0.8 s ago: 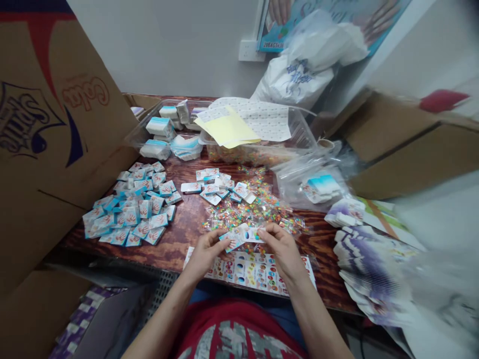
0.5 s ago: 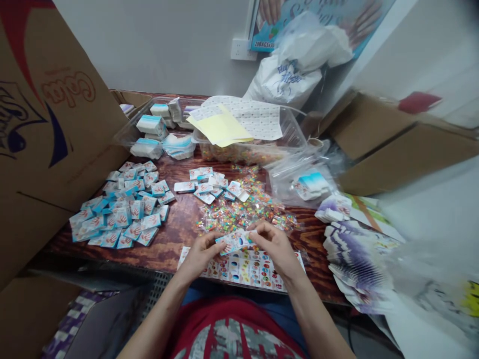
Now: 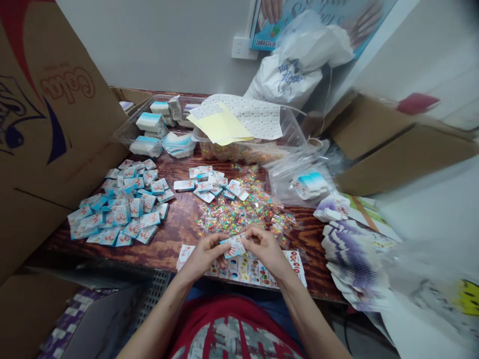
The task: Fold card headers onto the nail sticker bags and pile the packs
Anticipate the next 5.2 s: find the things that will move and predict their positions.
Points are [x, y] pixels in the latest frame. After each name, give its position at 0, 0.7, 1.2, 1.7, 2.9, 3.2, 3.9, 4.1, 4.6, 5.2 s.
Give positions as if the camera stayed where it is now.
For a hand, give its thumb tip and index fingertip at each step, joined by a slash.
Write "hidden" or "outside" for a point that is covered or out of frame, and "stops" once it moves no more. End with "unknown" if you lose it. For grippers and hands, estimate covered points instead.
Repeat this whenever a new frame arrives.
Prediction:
small blue and white card box: [233, 246] [233, 242] [240, 239] [237, 250] [238, 255] [235, 253] [119, 196] hidden hidden hidden
nail sticker strip: hidden hidden hidden hidden hidden hidden [230, 263] [230, 263] [224, 232] [235, 241]
left hand: [232, 244]/[232, 241] [234, 241]/[230, 242] [240, 243]/[239, 225] [237, 248]/[231, 236] [240, 253]/[233, 240] [237, 250]/[234, 233] [130, 196]/[119, 183] [137, 199]/[124, 184] [210, 238]/[216, 232] [225, 237]/[238, 239]
right hand: [240, 240]/[247, 246] [239, 234]/[239, 239] [248, 231]/[248, 234] [242, 238]/[239, 241] [241, 240]/[246, 247] [242, 244]/[238, 246] [248, 272]/[245, 262] [246, 269]/[244, 264] [249, 247]/[253, 259] [254, 238]/[245, 238]

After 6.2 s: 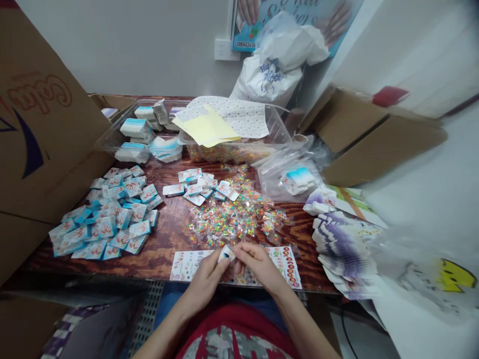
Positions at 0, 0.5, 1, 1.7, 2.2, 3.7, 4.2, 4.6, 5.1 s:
small blue and white card box: [174, 189] [174, 189] [174, 189] [174, 189] [174, 189] [215, 244] [221, 245] [223, 245] [225, 249]
nail sticker strip: [227, 255] [218, 245] [215, 241] [232, 247] [232, 255] [231, 239] [233, 243] [234, 241] hidden
tiny bag of colorful nail decorations: hidden [252, 231] [252, 231] [236, 252] hidden hidden hidden hidden hidden
left hand: [229, 258]/[232, 268] [225, 246]/[220, 258] [222, 241]/[219, 251] [240, 263]/[241, 254] [240, 266]/[236, 272] [210, 254]/[214, 235] [212, 255]/[220, 236] [216, 255]/[222, 236] [220, 259]/[227, 240]
right hand: [235, 246]/[234, 256] [253, 230]/[252, 232] [251, 231]/[250, 235] [236, 247]/[239, 254] [232, 256]/[235, 256] [235, 235]/[239, 237] [230, 240]/[238, 245] [231, 242]/[233, 237] [234, 246]/[231, 246]

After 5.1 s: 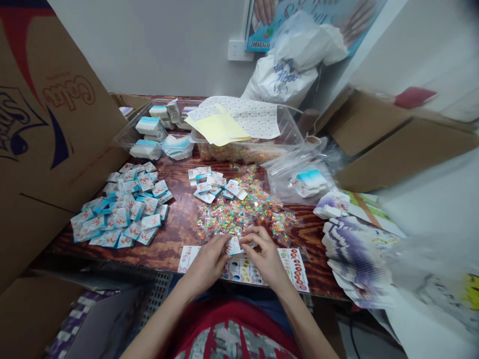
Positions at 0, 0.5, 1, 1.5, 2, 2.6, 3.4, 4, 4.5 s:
small blue and white card box: [233, 245] [234, 242] [237, 245] [236, 234] [237, 233] [232, 236] [239, 242] [239, 246] [236, 249]
left hand: [227, 255]/[234, 237] [221, 249]/[234, 233] [223, 252]/[237, 236] [228, 242]/[233, 225] [228, 242]/[235, 226] [232, 239]/[230, 233] [237, 246]/[239, 231] [237, 248]/[233, 234] [234, 250]/[234, 234]
right hand: [242, 243]/[239, 243] [241, 244]/[248, 247] [243, 244]/[247, 249] [246, 232]/[246, 237] [240, 232]/[243, 239] [238, 228]/[238, 233] [242, 236]/[241, 238] [242, 236]/[243, 239] [244, 242]/[241, 245]

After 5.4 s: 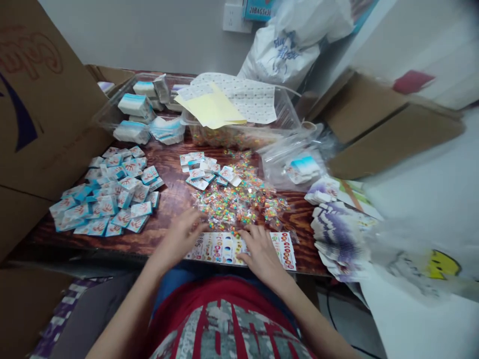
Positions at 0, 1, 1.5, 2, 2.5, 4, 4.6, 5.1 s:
nail sticker strip: [228, 247] [216, 219] [228, 258] [230, 239] [226, 231] [239, 180] [224, 198] [242, 204]
tiny bag of colorful nail decorations: hidden hidden hidden hidden [254, 215] [241, 181] hidden hidden
small blue and white card box: hidden hidden hidden hidden hidden hidden [215, 182] [222, 206]
left hand: [204, 221]/[206, 218] [226, 241]/[225, 228] [210, 233]/[226, 240] [222, 228]/[225, 235] [229, 230]/[227, 244] [208, 156]/[207, 154] [209, 202]/[228, 183] [219, 217]/[221, 199]
right hand: [241, 251]/[238, 235] [237, 227]/[240, 236] [239, 232]/[230, 239] [235, 230]/[236, 242] [249, 217]/[248, 222] [240, 183]/[244, 187] [227, 194]/[231, 197] [244, 199]/[247, 205]

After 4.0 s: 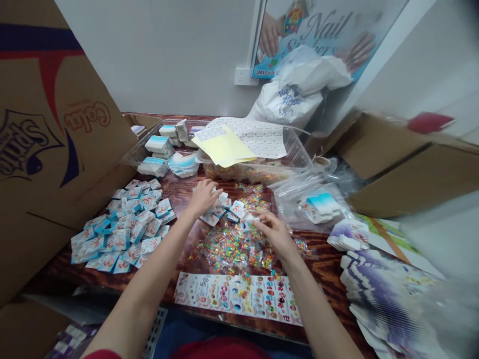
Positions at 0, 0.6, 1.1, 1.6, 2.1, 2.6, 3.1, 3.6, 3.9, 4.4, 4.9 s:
nail sticker strip: [251, 220] [236, 241] [255, 251] [252, 262] [249, 268] hidden hidden hidden hidden hidden hidden
small blue and white card box: hidden [227, 222] [233, 250] [236, 263] [240, 270] [241, 265] [246, 260] [244, 275] [244, 279] [243, 288] [151, 213]
left hand: [220, 192]/[219, 190] [219, 243]/[239, 224] [230, 263]/[232, 242] [235, 276]/[236, 254] [235, 279]/[242, 260] [240, 273]/[242, 257] [244, 268]/[237, 243] [243, 277]/[239, 257] [243, 281]/[238, 262] [241, 285]/[246, 266] [153, 219]/[148, 205]
right hand: [252, 224]/[256, 228] [238, 236]/[243, 240] [257, 247]/[260, 252] [255, 258]/[258, 262] [247, 265]/[249, 272] [245, 261]/[242, 265] [255, 257]/[254, 249] [250, 265]/[246, 262] [248, 266]/[250, 268] [251, 276]/[245, 275] [253, 279]/[249, 276]

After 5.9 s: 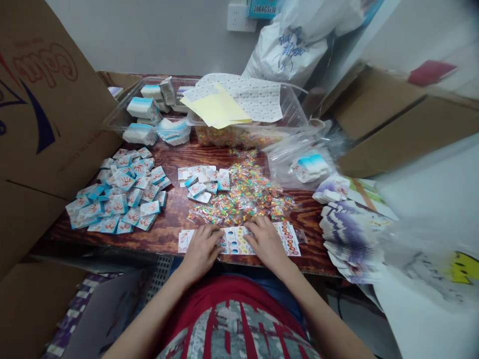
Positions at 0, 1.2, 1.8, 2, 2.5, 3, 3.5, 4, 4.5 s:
nail sticker strip: [234, 240] [230, 239] [232, 226] [237, 227] [236, 257] [237, 237] [234, 235] [230, 227] [233, 233]
tiny bag of colorful nail decorations: hidden hidden hidden hidden hidden hidden hidden [278, 211] [241, 223]
left hand: [222, 245]/[228, 233] [219, 232]/[221, 240] [231, 233]/[242, 217] [221, 235]/[234, 229] [233, 240]/[234, 250] [230, 225]/[234, 238] [236, 235]/[234, 249] [236, 230]/[230, 239] [240, 243]/[242, 243]
right hand: [247, 232]/[243, 227] [238, 235]/[240, 239] [237, 229]/[233, 239] [247, 230]/[241, 227] [233, 233]/[228, 232] [235, 238]/[234, 242] [263, 220]/[264, 234] [276, 210]/[274, 215] [235, 231]/[234, 225]

